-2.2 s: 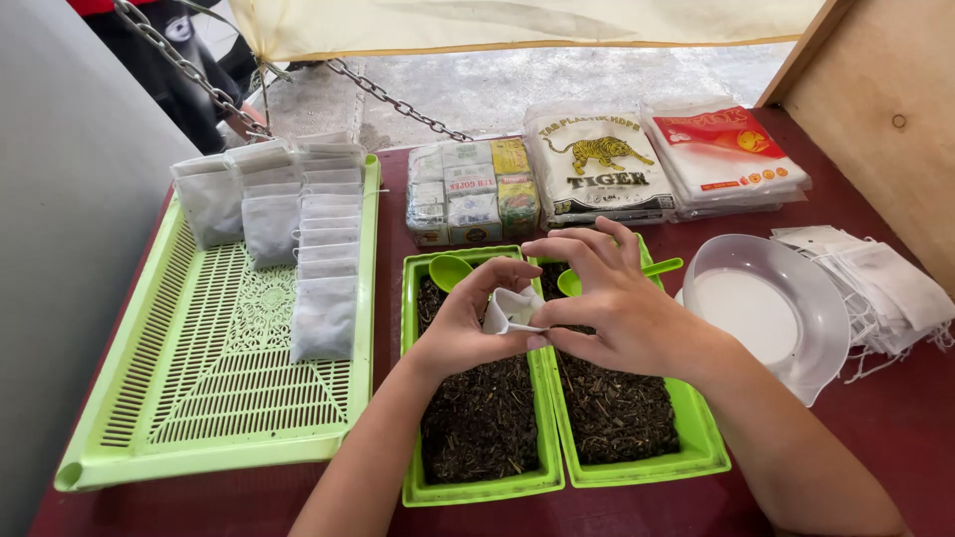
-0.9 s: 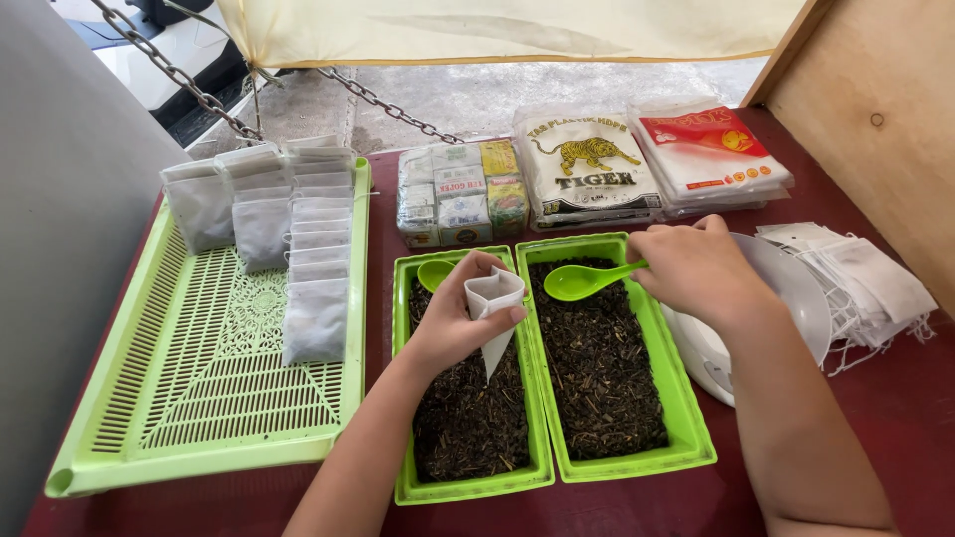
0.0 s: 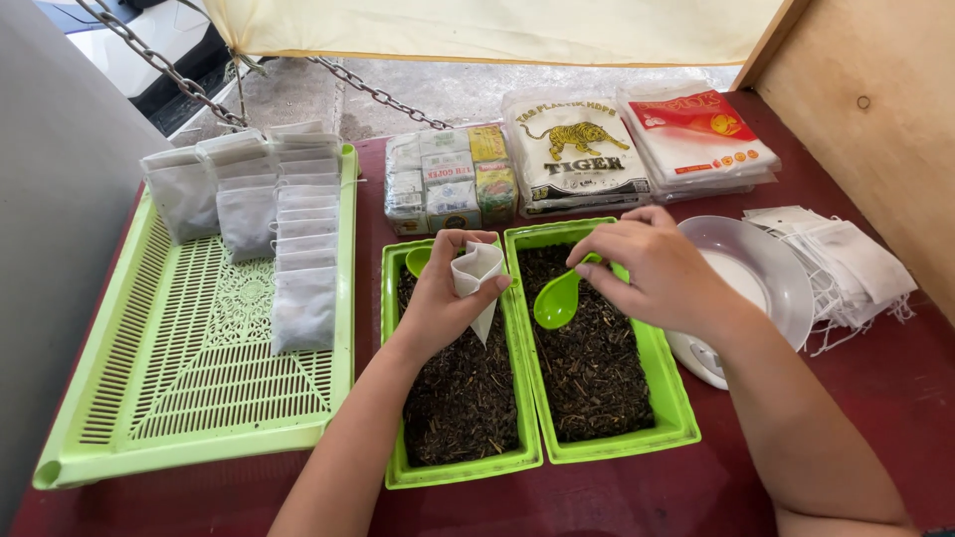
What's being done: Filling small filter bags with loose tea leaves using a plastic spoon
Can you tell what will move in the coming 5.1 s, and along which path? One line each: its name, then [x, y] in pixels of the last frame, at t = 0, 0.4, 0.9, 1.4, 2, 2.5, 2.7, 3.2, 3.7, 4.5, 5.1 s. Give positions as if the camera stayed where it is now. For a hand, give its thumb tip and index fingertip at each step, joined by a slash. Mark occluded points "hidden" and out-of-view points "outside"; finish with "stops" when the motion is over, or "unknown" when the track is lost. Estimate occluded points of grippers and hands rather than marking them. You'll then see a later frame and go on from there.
white filter bag: [480, 280] [485, 294] [489, 298] [493, 302] [493, 306] [494, 304] [493, 301] [498, 306] [495, 305] [490, 282] [492, 286]
green plastic spoon: [566, 289] [562, 289] [571, 309] [571, 315] [573, 328] [577, 311] [586, 296] [574, 242] [541, 257] [586, 273] [592, 290]
left hand: [507, 281]/[481, 250] [514, 296]/[497, 253] [512, 303]/[505, 260] [517, 306]/[510, 268] [518, 305]/[512, 274] [517, 307]/[513, 270] [517, 310]/[511, 265] [521, 327]/[520, 262] [520, 320]/[521, 261] [511, 299]/[500, 241] [513, 303]/[505, 246]
right hand: [580, 268]/[576, 268] [581, 280]/[578, 278] [587, 285]/[588, 293] [585, 286]/[581, 290] [581, 294]/[576, 294] [602, 257]/[589, 268] [625, 233]/[605, 246] [636, 192]/[616, 200] [587, 262]/[571, 249] [593, 249]/[592, 243] [600, 254]/[594, 253]

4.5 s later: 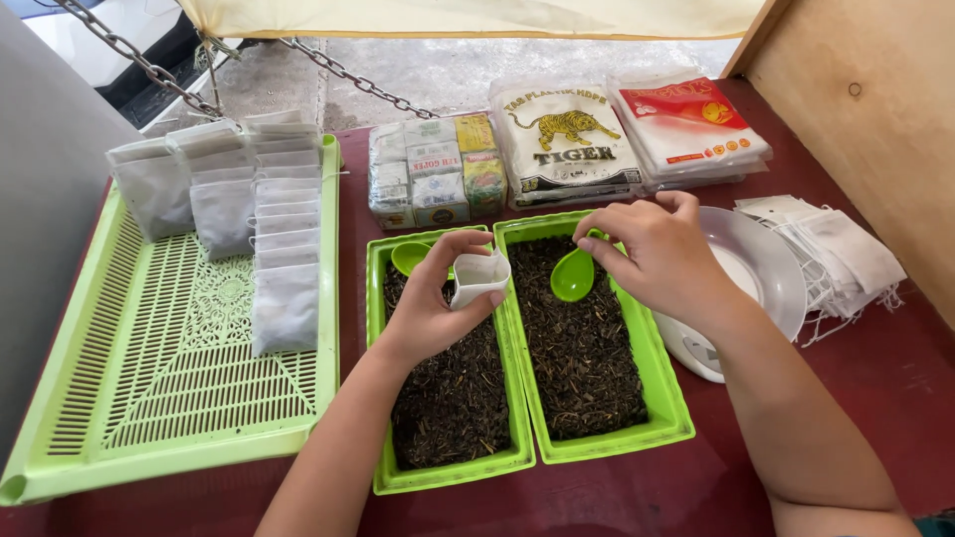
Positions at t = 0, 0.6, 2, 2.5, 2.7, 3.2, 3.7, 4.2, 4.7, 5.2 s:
white filter bag: [479, 277] [481, 281] [484, 293] [487, 303] [487, 293] [479, 287] stops
green plastic spoon: [579, 267] [584, 284] [572, 234] [545, 260] [546, 260] [599, 298] [567, 315] [584, 288] [613, 255] [587, 238]
left hand: [501, 294]/[489, 234] [504, 299]/[494, 240] [509, 310]/[509, 259] [514, 315]/[517, 277] [511, 318]/[516, 281] [506, 299]/[508, 262] [508, 306]/[511, 259] [507, 308]/[512, 263] [496, 291]/[504, 248] [502, 293]/[509, 254]
right hand: [586, 242]/[584, 235] [593, 246]/[586, 245] [639, 191]/[625, 189] [582, 285]/[580, 269] [586, 307]/[587, 288] [602, 267]/[596, 267] [568, 284]/[550, 270] [599, 228]/[590, 241] [650, 197]/[639, 204] [644, 181]/[636, 185]

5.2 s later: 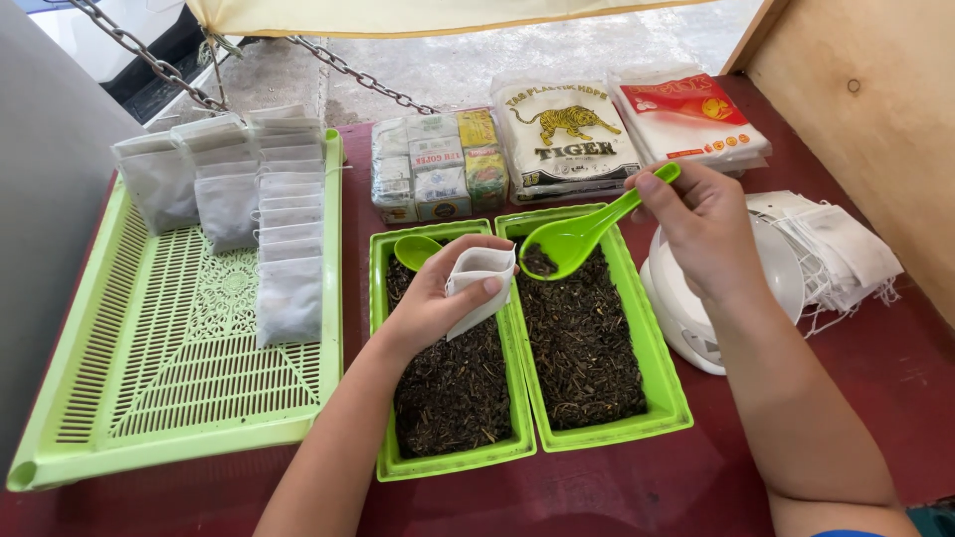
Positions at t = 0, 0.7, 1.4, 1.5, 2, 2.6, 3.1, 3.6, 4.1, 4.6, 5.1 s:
green plastic spoon: [586, 231] [564, 228] [525, 248] [524, 248] [609, 217] [573, 264] [579, 262] [589, 241] [573, 218] [555, 233] [539, 242]
left hand: [503, 285]/[510, 247] [500, 300]/[509, 278] [508, 284]/[515, 262] [514, 292]/[516, 265] [502, 277]/[504, 261] [502, 265]/[493, 253] [500, 263]/[481, 257] [491, 266]/[471, 262] [502, 281]/[483, 243] [514, 294]/[502, 245] [505, 288]/[490, 238]
right hand: [644, 175]/[635, 179] [624, 205]/[618, 197] [558, 277]/[559, 259] [561, 277]/[563, 258] [657, 190]/[660, 192] [591, 239]/[588, 229] [602, 222]/[595, 224] [639, 190]/[627, 189] [643, 188]/[628, 185] [601, 237]/[599, 216] [588, 259]/[586, 254]

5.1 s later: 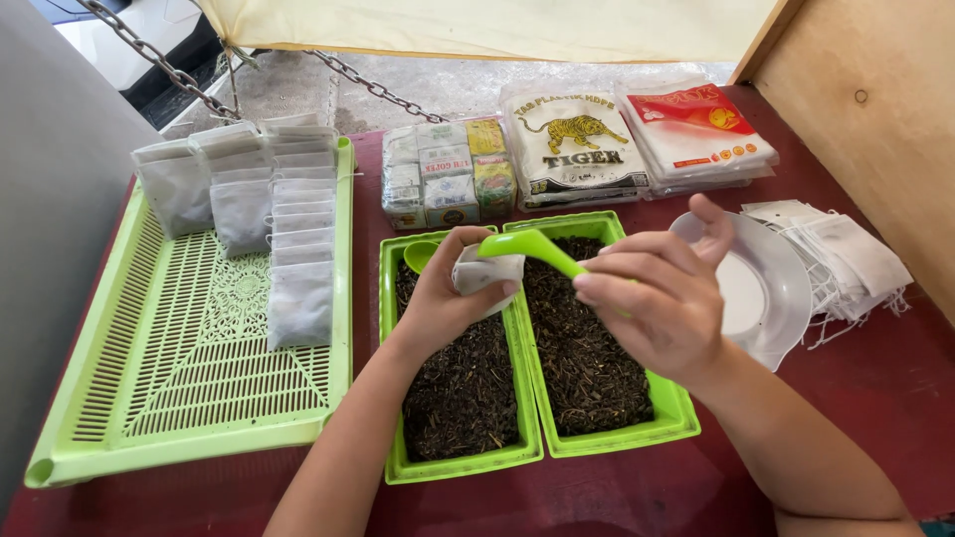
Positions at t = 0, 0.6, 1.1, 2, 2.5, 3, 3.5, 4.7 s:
green plastic spoon: [546, 251] [589, 247] [584, 281] [583, 290] [572, 235] [542, 257] [576, 351] [612, 269]
left hand: [512, 295]/[497, 246] [492, 261]/[481, 258] [486, 257]/[477, 257] [498, 272]/[472, 234] [518, 311]/[489, 225] [515, 301]/[490, 224] [500, 277]/[469, 214] [502, 276]/[478, 220]
right hand: [595, 267]/[592, 263] [615, 233]/[612, 219] [603, 255]/[599, 249] [612, 251]/[600, 250] [624, 213]/[621, 204] [575, 296]/[572, 287] [576, 312]/[560, 310] [626, 245]/[623, 248]

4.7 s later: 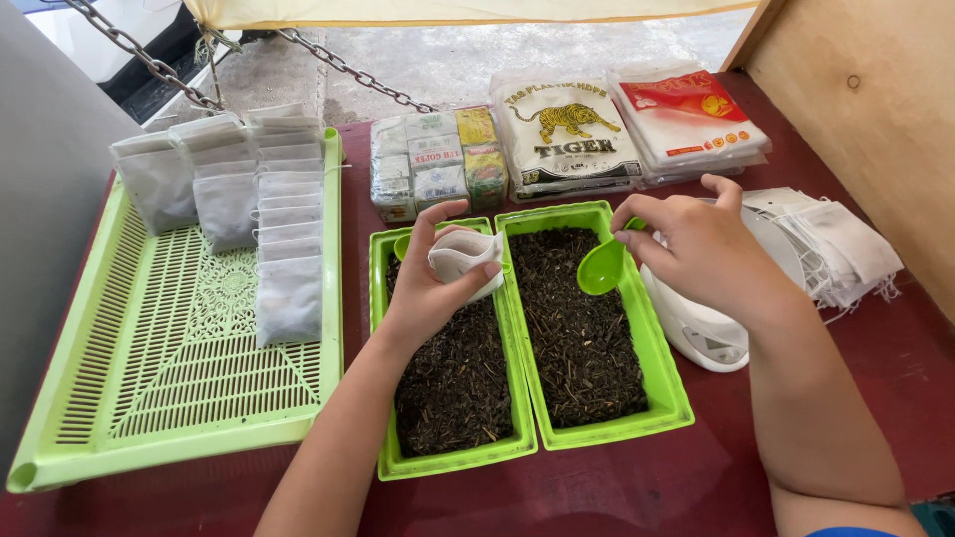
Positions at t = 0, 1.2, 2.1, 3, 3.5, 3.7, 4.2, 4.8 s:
green plastic spoon: [607, 260] [582, 237] [596, 235] [571, 359] [581, 283] [578, 232] [524, 215] [583, 223]
left hand: [496, 268]/[470, 210] [512, 288]/[488, 216] [496, 270]/[464, 202] stops
right hand: [621, 235]/[618, 238] [635, 198]/[623, 188] [644, 217]/[638, 215] [562, 315]/[559, 331] [610, 231]/[598, 240] [628, 193]/[615, 189] [562, 207]/[549, 195] [619, 209]/[616, 195]

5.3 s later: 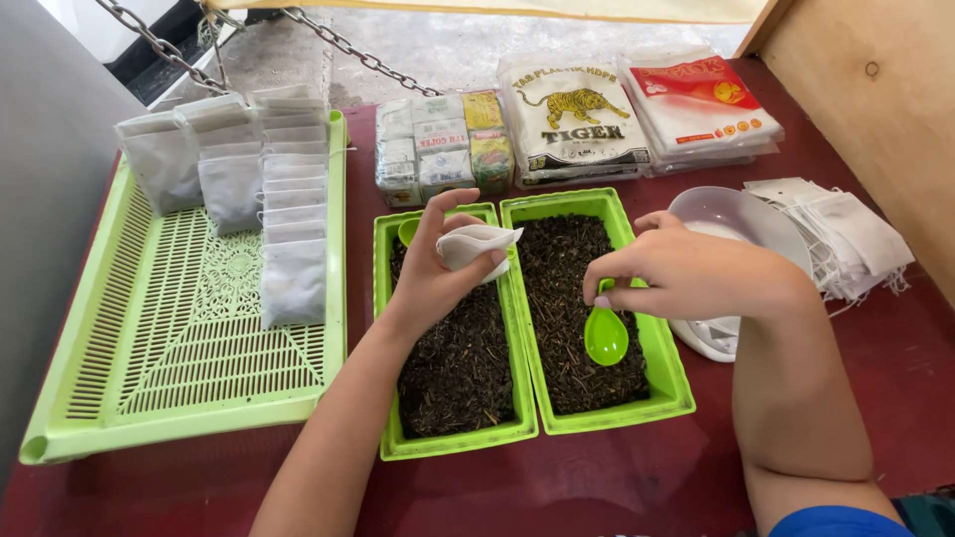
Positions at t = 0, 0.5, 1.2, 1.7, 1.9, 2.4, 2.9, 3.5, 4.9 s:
green plastic spoon: [604, 325] [597, 338] [579, 267] [563, 200] [548, 195] [527, 221] [605, 311] [621, 323] [559, 187]
right hand: [601, 300]/[599, 315] [592, 305]/[590, 316] [603, 212]/[588, 229] [617, 162]/[602, 161] [600, 172]/[584, 167] [567, 256]/[551, 246] [613, 296]/[604, 298] [621, 286]/[612, 304] [625, 157]/[607, 149]

